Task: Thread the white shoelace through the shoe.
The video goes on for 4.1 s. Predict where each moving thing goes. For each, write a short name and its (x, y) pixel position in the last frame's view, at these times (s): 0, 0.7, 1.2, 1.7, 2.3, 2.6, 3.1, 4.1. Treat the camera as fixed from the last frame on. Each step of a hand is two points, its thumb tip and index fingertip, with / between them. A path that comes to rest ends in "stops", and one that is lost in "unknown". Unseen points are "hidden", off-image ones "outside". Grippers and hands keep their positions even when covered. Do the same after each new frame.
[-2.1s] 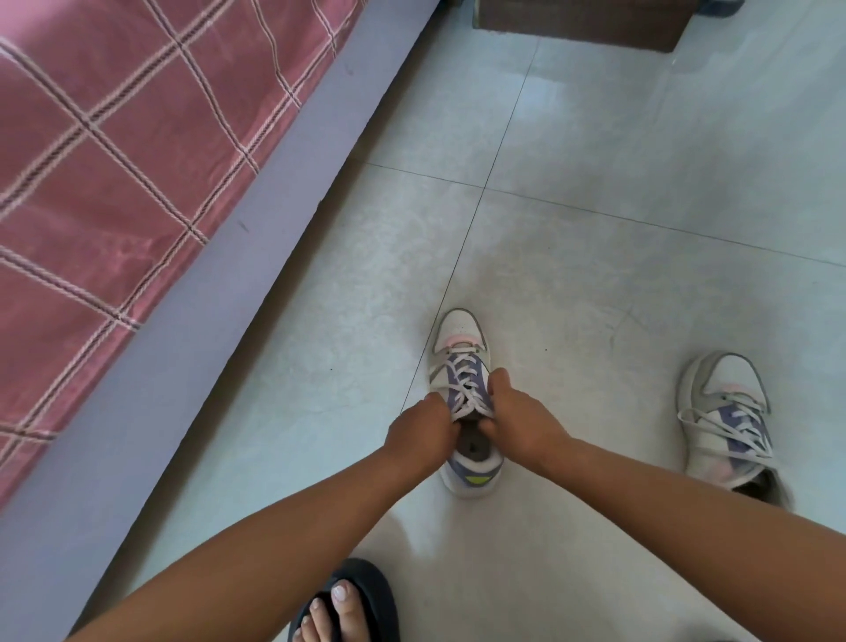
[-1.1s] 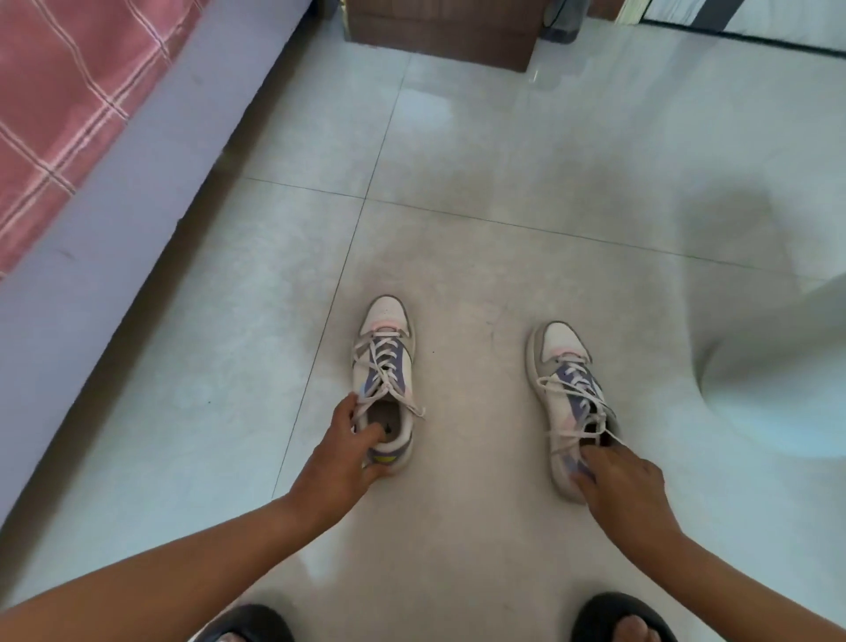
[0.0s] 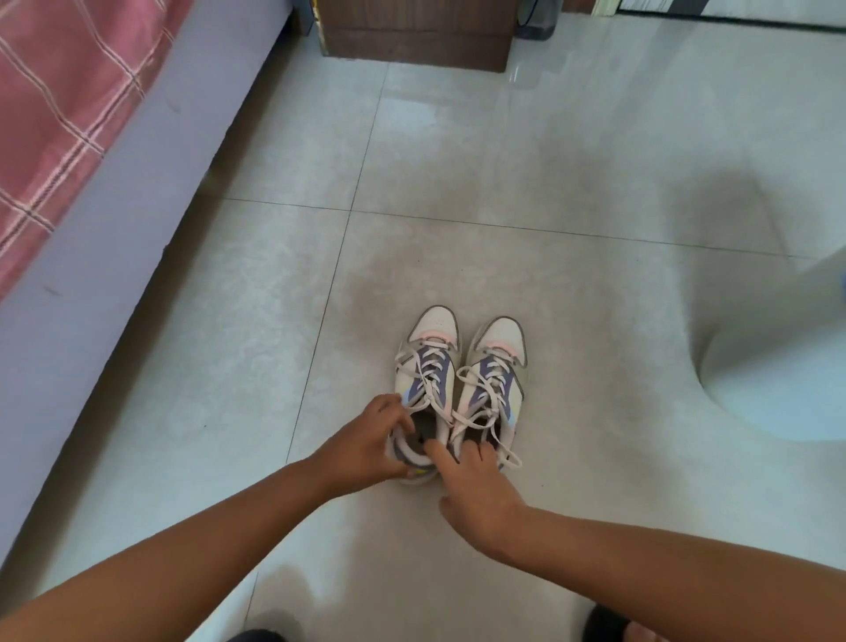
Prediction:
left hand: (418, 473)/(415, 435) (493, 393)/(480, 379) (486, 401)/(484, 376) (485, 405)/(478, 409) (491, 406)/(489, 398) (512, 374)/(503, 384) (495, 366)/(494, 372) (474, 355)/(484, 361)
right hand: (447, 478)/(425, 430) (496, 355)/(494, 347) (492, 358)/(498, 355) (498, 359)/(500, 350) (508, 407)/(505, 396) (508, 402)/(510, 394) (495, 408)/(502, 433) (507, 411)/(512, 412)

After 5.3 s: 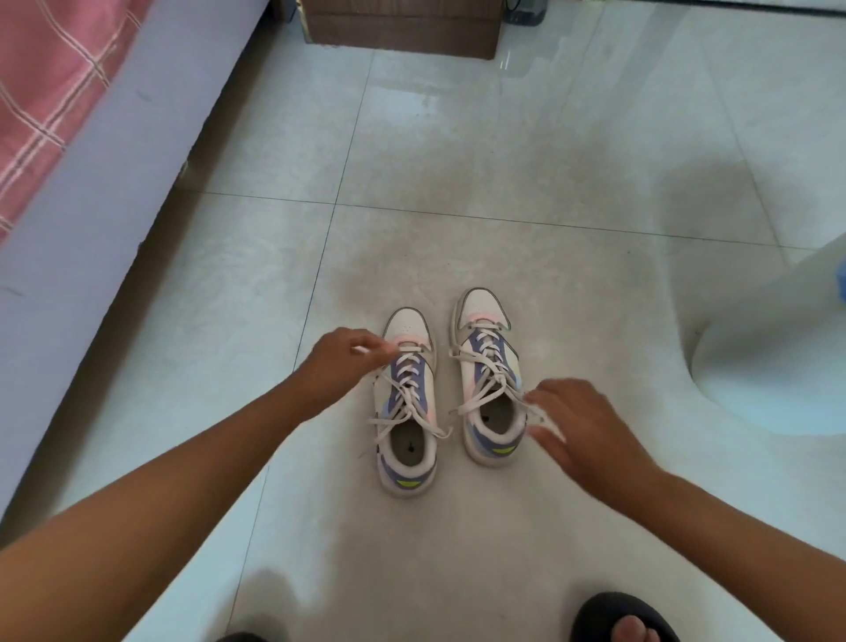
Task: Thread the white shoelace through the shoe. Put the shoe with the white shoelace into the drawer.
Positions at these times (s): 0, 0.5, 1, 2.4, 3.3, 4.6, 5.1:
white and purple sneaker: (406, 397) (403, 395) (409, 378) hidden hidden hidden hidden
white and purple sneaker: (486, 376) (469, 381) (472, 346) hidden hidden hidden hidden
left hand: (405, 368)/(400, 356) (409, 432)/(389, 380) (365, 408)/(360, 391) unknown
right hand: (517, 434)/(514, 395) (463, 480)/(422, 433) (444, 452)/(452, 410) unknown

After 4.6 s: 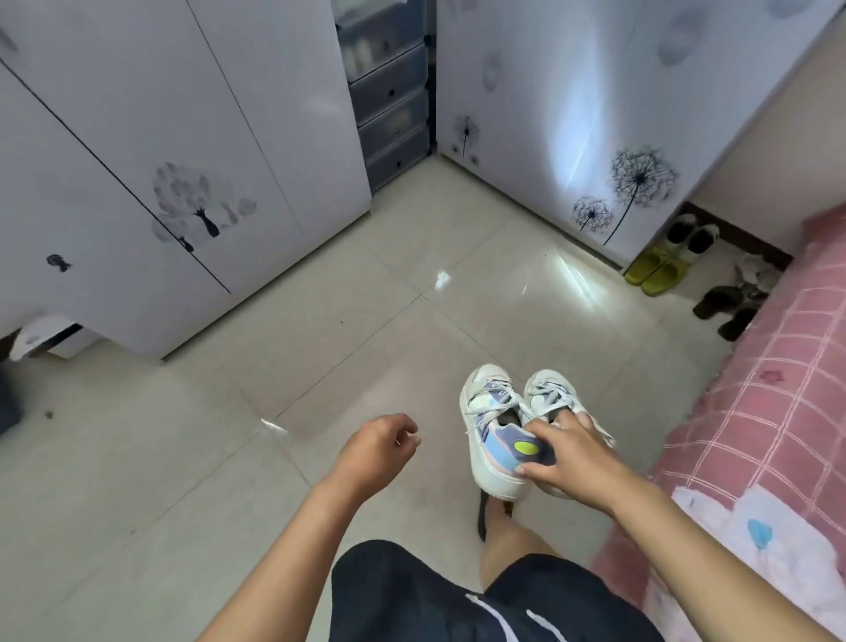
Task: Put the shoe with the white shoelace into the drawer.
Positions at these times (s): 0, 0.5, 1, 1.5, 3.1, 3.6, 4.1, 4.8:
white and purple sneaker: (497, 430) (539, 239) (506, 119) (484, 65) hidden hidden hidden (376, 180)
white and purple sneaker: (558, 410) (578, 222) (535, 99) (498, 43) hidden hidden hidden (388, 166)
translucent plastic shoe drawer door: (397, 159) (397, 159) (397, 159) (397, 159) hidden hidden hidden (399, 140)
left hand: (417, 423)/(417, 420) (465, 223)/(463, 229) (453, 107)/(454, 115) (450, 60)/(452, 66) unknown
right hand: (516, 456)/(525, 429) (553, 247)/(554, 237) (517, 117)/(516, 114) (494, 62)/(487, 63) unknown

